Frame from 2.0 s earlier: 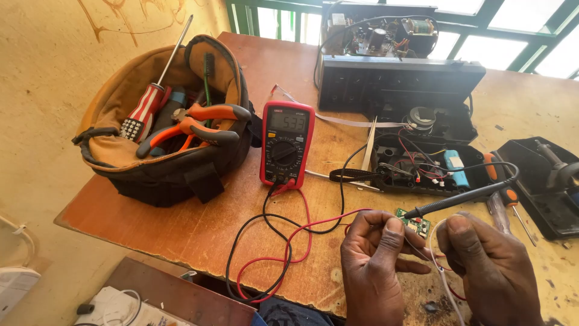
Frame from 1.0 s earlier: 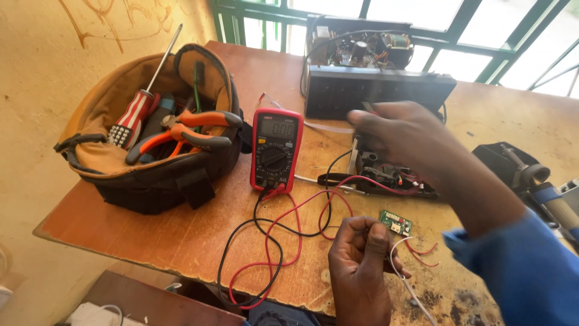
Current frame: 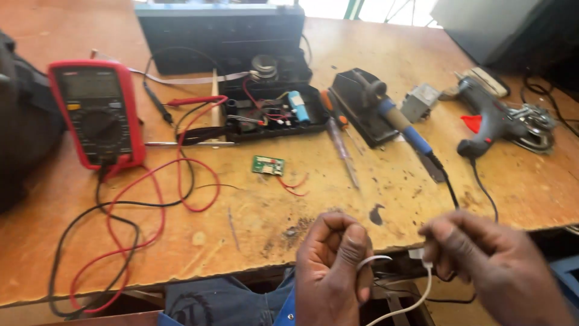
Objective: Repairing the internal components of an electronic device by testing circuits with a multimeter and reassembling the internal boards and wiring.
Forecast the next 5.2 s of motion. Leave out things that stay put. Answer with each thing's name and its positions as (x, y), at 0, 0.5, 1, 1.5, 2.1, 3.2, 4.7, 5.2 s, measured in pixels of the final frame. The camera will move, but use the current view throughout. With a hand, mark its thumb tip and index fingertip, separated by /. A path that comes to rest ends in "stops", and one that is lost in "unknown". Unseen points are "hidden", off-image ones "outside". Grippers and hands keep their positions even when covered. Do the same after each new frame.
white USB cable: (418, 302) (435, 307) (439, 323) (484, 300) (179, 80) (320, 170) (282, 117) (372, 166)
left hand: (360, 225)/(360, 236) (431, 255)/(427, 265) (442, 262)/(438, 270) (383, 204)/(380, 215) outside (252, 88)/(237, 77) (271, 129)/(268, 121) (256, 130)/(255, 125)
right hand: (436, 227)/(421, 244) (432, 268)/(434, 273) (435, 286)/(428, 269) (467, 242)/(442, 218) outside (335, 110)/(342, 121) (304, 115)/(283, 135) (331, 106)/(351, 121)

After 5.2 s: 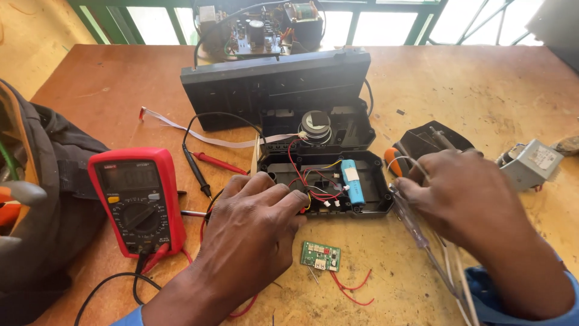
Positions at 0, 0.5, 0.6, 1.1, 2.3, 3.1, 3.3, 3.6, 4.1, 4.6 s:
white USB cable: (457, 272) (441, 278) (446, 280) outside (369, 312) (428, 291) (438, 302) (447, 307) (434, 298) (430, 292)
black radio casing half with solar panel and blue battery: (327, 185) (327, 185) (327, 185) (327, 185) (327, 185) (323, 191) (320, 188) (318, 170) (331, 141) (330, 137)
orange and black screwdriver: (394, 163) (394, 163) (395, 165) (465, 148) outside outside stops
clear-handled tester screwdriver: (412, 225) (412, 225) (412, 225) (427, 261) hidden outside stops
left hand: (301, 216)/(301, 211) (301, 217)/(298, 215) (300, 218)/(300, 213) (420, 265)/(419, 259) outside (287, 237)/(293, 223) (284, 222)/(296, 193) (282, 204)/(290, 155) (288, 166)/(293, 118) (288, 159)/(292, 112)
right hand: (397, 179)/(423, 197) (393, 182)/(423, 191) (393, 181)/(426, 200) (476, 148)/(473, 180) (341, 132)/(339, 209) (370, 226)/(377, 222) (369, 215)/(374, 221) (381, 159)/(385, 160) (382, 143)/(393, 99) (382, 139)/(395, 100)

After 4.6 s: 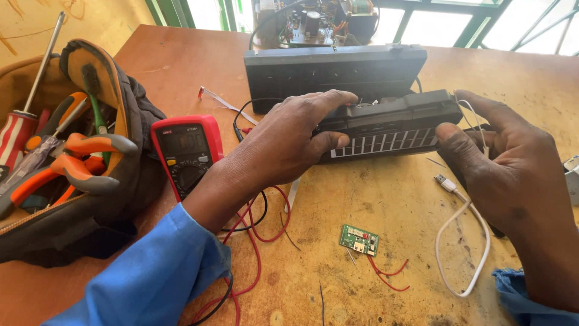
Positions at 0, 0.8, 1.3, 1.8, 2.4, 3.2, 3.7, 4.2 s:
white USB cable: (475, 276) (436, 277) (401, 263) (389, 260) (389, 260) (401, 256) (400, 273) (410, 270)
small green circuit board with red wires: (359, 240) (359, 240) (359, 240) (359, 240) (359, 240) (359, 240) (364, 220) (389, 183)
right hand: (444, 128)/(457, 94) (436, 143)/(424, 159) (398, 155)/(392, 161) (393, 156)/(391, 154) (394, 159)/(391, 155) (366, 272)/(365, 227) (362, 241)/(353, 220) (372, 194)/(381, 177)

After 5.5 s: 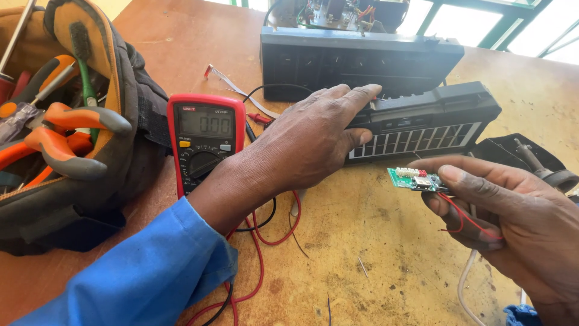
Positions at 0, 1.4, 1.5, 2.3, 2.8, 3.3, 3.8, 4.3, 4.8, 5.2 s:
white USB cable: (461, 288) (466, 287) (466, 288) (463, 292) (455, 283) (456, 281) (462, 305) (464, 290) (459, 292) (508, 237)
small green circuit board with red wires: (417, 179) (421, 187) (421, 190) (417, 195) (390, 201) (391, 200) (371, 219) stops
right hand: (446, 167)/(413, 167) (447, 175)/(408, 184) (447, 178)/(407, 187) (441, 180)/(409, 185) (406, 194)/(392, 198) (408, 193)/(391, 194) (381, 216)/(372, 211) (424, 187)/(397, 139) (409, 191)/(396, 192) (364, 237)/(361, 200)

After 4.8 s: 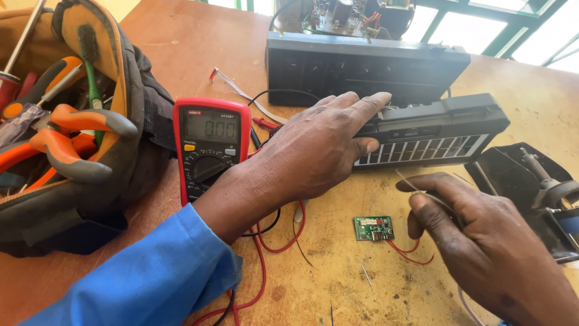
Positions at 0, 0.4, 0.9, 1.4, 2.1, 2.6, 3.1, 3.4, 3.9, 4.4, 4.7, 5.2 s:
white USB cable: (465, 303) (515, 248) (420, 281) (420, 277) (431, 287) (439, 284) (444, 277) (441, 275) (439, 277) (437, 277) (434, 278) (431, 280)
small green circuit board with red wires: (374, 228) (374, 228) (404, 193) (413, 180) (374, 219) stops
black radio casing half with solar panel and blue battery: (421, 134) (422, 133) (421, 133) (422, 134) (423, 135) (421, 136) (424, 137) (423, 138) (421, 139) (422, 141) (421, 143) (419, 147)
left hand: (375, 145)/(387, 93) (376, 145)/(386, 94) (375, 144)/(387, 92) (375, 145)/(387, 93) (377, 146)/(388, 94) (376, 147)/(388, 94) (377, 151)/(392, 98) (377, 153)/(393, 100) (377, 154)/(392, 101) (377, 156)/(394, 105) (378, 158)/(395, 107) (376, 163)/(399, 113)
right hand: (415, 199)/(401, 200) (368, 245)/(365, 208) (424, 188)/(396, 179) (444, 180)/(419, 167) (408, 185)/(387, 197) (440, 183)/(415, 154) (459, 166)/(444, 146) (440, 165)/(449, 153) (431, 164)/(434, 154) (435, 159)/(446, 153) (437, 159)/(447, 153) (430, 156)/(445, 158)

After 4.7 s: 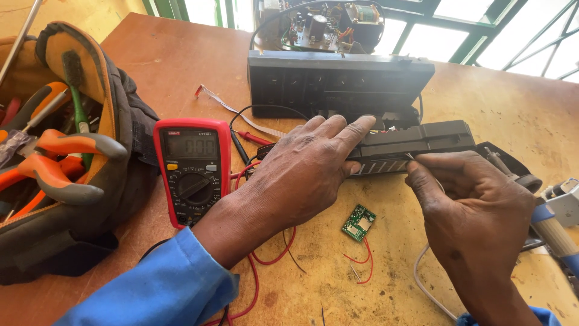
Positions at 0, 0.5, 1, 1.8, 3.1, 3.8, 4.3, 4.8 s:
white USB cable: (416, 273) (414, 275) (408, 275) (416, 280) (418, 278) (512, 268) (412, 270) (425, 278)
black radio casing half with solar panel and blue battery: (396, 149) (395, 152) (397, 154) (408, 161) (401, 168) (419, 161) (419, 147) (410, 148)
left hand: (359, 165)/(371, 117) (357, 169)/(375, 123) (361, 174)/(383, 117) (401, 147)/(378, 146) (415, 125)/(404, 152) (416, 178)/(422, 155) (412, 157)/(418, 136) (411, 154)/(415, 133)
right hand: (411, 163)/(419, 157) (405, 161)/(418, 162) (404, 185)/(398, 173) (406, 189)/(426, 198) (408, 197)/(400, 194) (411, 179)/(401, 191) (408, 162)/(413, 174) (414, 163)/(411, 171)

